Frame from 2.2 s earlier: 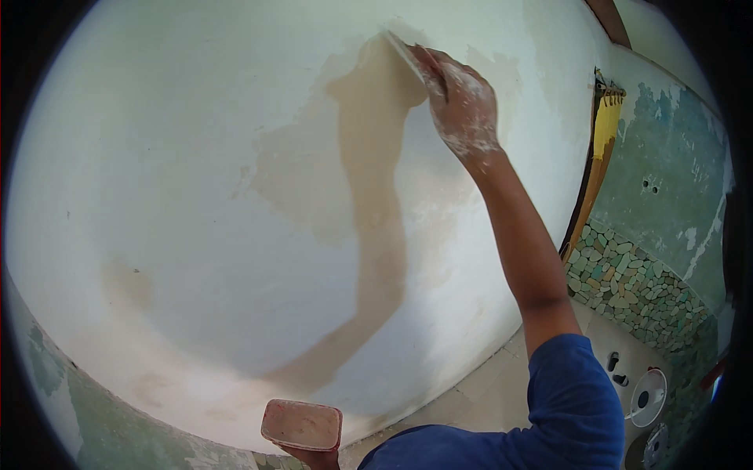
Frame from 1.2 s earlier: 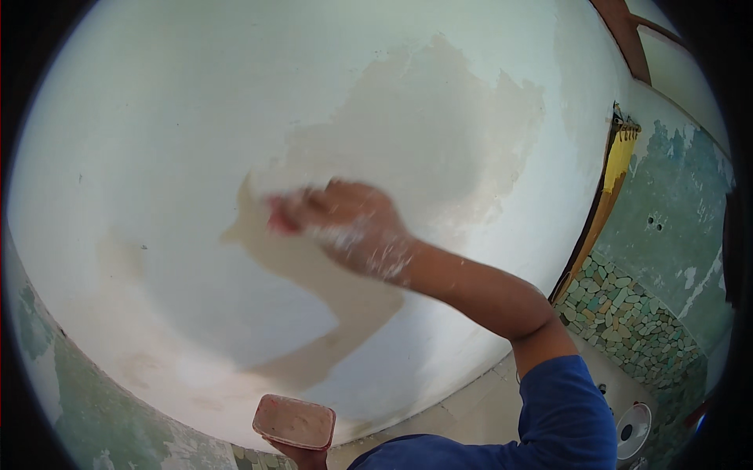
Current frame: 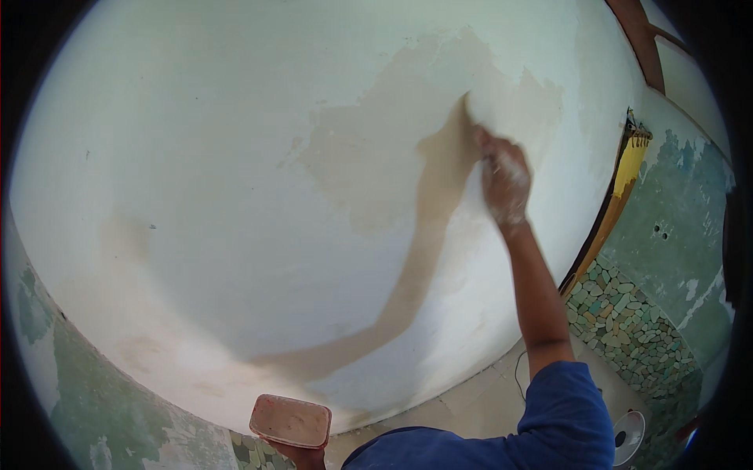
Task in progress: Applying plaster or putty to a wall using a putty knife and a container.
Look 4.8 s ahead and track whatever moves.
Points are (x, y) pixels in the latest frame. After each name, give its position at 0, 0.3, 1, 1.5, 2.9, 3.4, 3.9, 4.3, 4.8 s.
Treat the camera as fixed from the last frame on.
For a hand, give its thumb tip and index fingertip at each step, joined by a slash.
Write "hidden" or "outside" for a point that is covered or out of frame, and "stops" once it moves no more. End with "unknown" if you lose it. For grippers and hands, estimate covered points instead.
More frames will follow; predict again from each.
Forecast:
red putty knife: (479, 125) (396, 241) (313, 338) (462, 298) (425, 257) (467, 278) (525, 153) (484, 135) (527, 105)
red plastic tub of putty: (291, 422) (291, 418) (290, 423) (285, 424) (301, 423) (309, 420) (320, 415) (323, 412) (328, 412)
left hand: (261, 433)/(273, 408) (260, 429)/(274, 403) (260, 435)/(274, 408) (257, 435)/(275, 410) (276, 431)/(287, 406) (284, 427)/(296, 402) (292, 425)/(305, 399) (297, 420)/(310, 397) (301, 420)/(314, 395)
right hand: (478, 153)/(474, 135) (409, 256)/(399, 241) (339, 343)/(325, 333) (468, 299)/(464, 291) (442, 270)/(436, 254) (487, 270)/(474, 266) (529, 178)/(528, 156) (494, 163)/(491, 135) (535, 129)/(531, 111)

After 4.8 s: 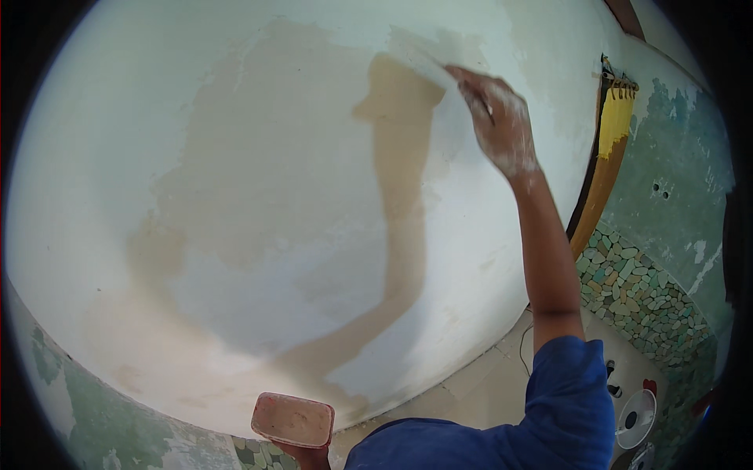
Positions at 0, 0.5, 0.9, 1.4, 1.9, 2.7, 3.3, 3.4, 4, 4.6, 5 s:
red putty knife: (442, 66) (380, 170) (382, 98) (421, 121) (393, 78) (374, 164) (346, 225) (361, 240) (434, 309) (428, 188) (418, 239)
red plastic tub of putty: (293, 421) (290, 424) (292, 423) (294, 424) (299, 424) (300, 425) (307, 427) (310, 421) (306, 422) (303, 423) (300, 430)
left hand: (267, 429)/(279, 405) (266, 436)/(279, 409) (267, 435)/(279, 411) (268, 435)/(281, 410) (272, 435)/(284, 410) (275, 439)/(283, 412) (282, 442)/(291, 413) (282, 436)/(292, 408) unknown
right hand: (461, 95)/(449, 72) (417, 178)/(393, 156) (408, 129)/(392, 99) (442, 148)/(429, 123) (410, 114)/(403, 85) (406, 166)/(384, 146) (360, 230)/(346, 218) (376, 231)/(364, 222) (447, 318)/(438, 304) (437, 214)/(431, 190) (431, 255)/(421, 234)

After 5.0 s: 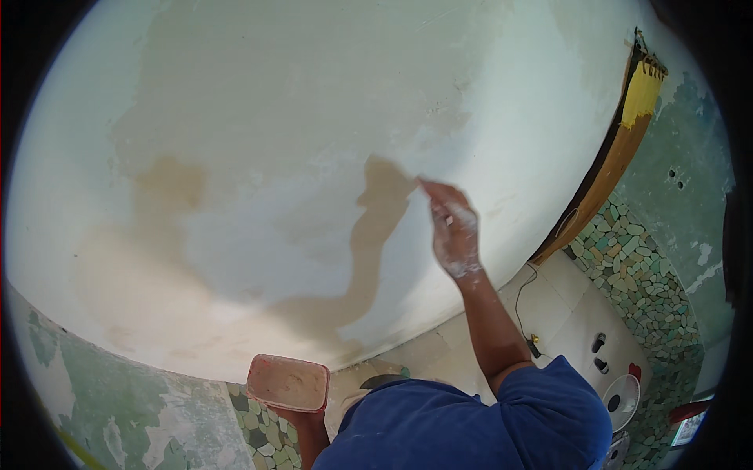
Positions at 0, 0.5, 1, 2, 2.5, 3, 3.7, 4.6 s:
red putty knife: (421, 182) (416, 182) (442, 167) (395, 209) (388, 219) (340, 345) (299, 369) (272, 398)
red plastic tub of putty: (288, 383) (290, 380) (288, 380) (286, 378) (294, 379) (302, 355) hidden hidden
left hand: (262, 394)/(275, 367) (263, 391)/(277, 365) (260, 391)/(275, 364) (257, 389)/(274, 361) (263, 390)/(279, 363) (246, 379)/(266, 334) unknown
right hand: (435, 202)/(425, 176) (435, 196)/(420, 170) (445, 166)/(447, 161) (422, 215)/(407, 196) (411, 229)/(395, 210) (360, 346)/(347, 333) (320, 374)/(297, 361) (284, 406)/(274, 399)

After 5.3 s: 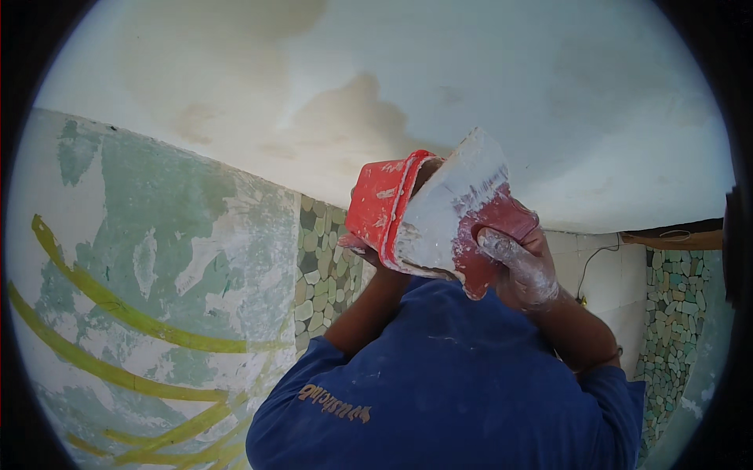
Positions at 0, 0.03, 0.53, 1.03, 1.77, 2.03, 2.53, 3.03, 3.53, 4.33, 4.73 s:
red putty knife: (465, 217) (466, 215) (554, 182) (679, 193) (716, 188) (707, 187) (714, 199) (720, 201) hidden (700, 213) (703, 219)
red plastic tub of putty: hidden hidden (408, 202) (402, 197) (390, 192) (393, 192) (398, 166) (412, 181) (416, 241) (425, 202) (425, 195)
right hand: (488, 243)/(477, 211) (492, 240)/(480, 207) (573, 210)/(565, 177) (683, 216)/(681, 198) (714, 197)/(716, 193) (706, 197)/(708, 194) (711, 204)/(714, 204) (717, 208)/(717, 203) unknown

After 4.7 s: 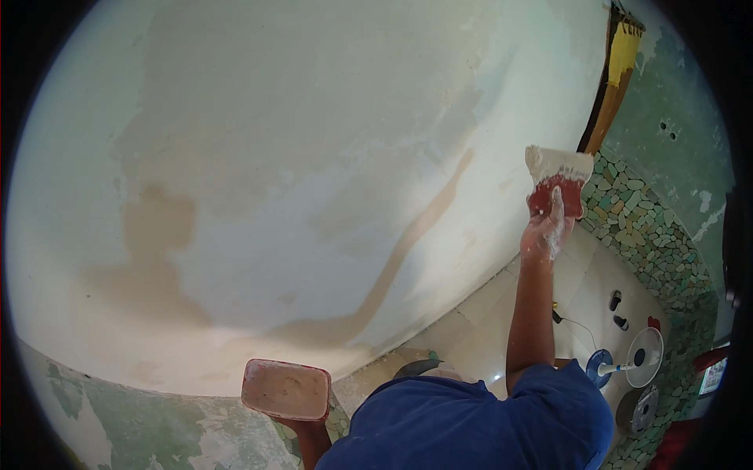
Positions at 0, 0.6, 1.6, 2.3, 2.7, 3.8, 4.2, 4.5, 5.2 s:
red putty knife: (558, 181) (394, 186) (485, 87) (462, 76) (440, 66) (319, 142) (458, 52) (377, 136) (325, 154)
left hand: (259, 401)/(269, 371) (266, 403)/(273, 376) (267, 400)/(278, 372) (267, 403)/(278, 373) (268, 401)/(280, 372) (269, 408)/(278, 379) (268, 415)/(276, 385) (267, 411)/(274, 381) (270, 421)/(275, 388)
right hand: (555, 187)/(564, 180) (411, 206)/(404, 183) (492, 117)/(488, 94) (471, 106)/(465, 83) (459, 105)/(453, 77) (357, 163)/(331, 133) (464, 84)/(457, 57) (396, 140)/(388, 120) (350, 145)/(335, 140)

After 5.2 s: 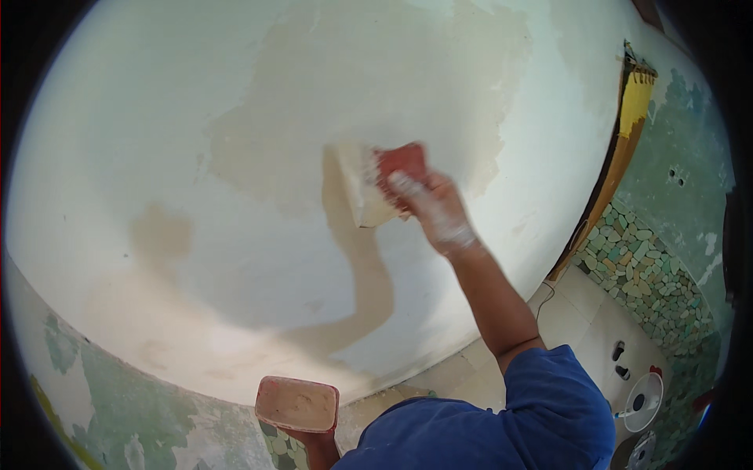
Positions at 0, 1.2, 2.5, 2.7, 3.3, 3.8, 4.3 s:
red putty knife: (379, 181) (474, 259) (432, 235) (419, 269) (418, 275) (420, 253) (441, 229)
left hand: (272, 419)/(283, 390) (271, 404)/(286, 381) (267, 397)/(284, 377) stops
right hand: (398, 177)/(386, 172) (486, 262)/(484, 256) (445, 253)/(429, 233) (438, 282)/(421, 266) (433, 288)/(419, 270) (436, 267)/(423, 250) (445, 254)/(438, 232)

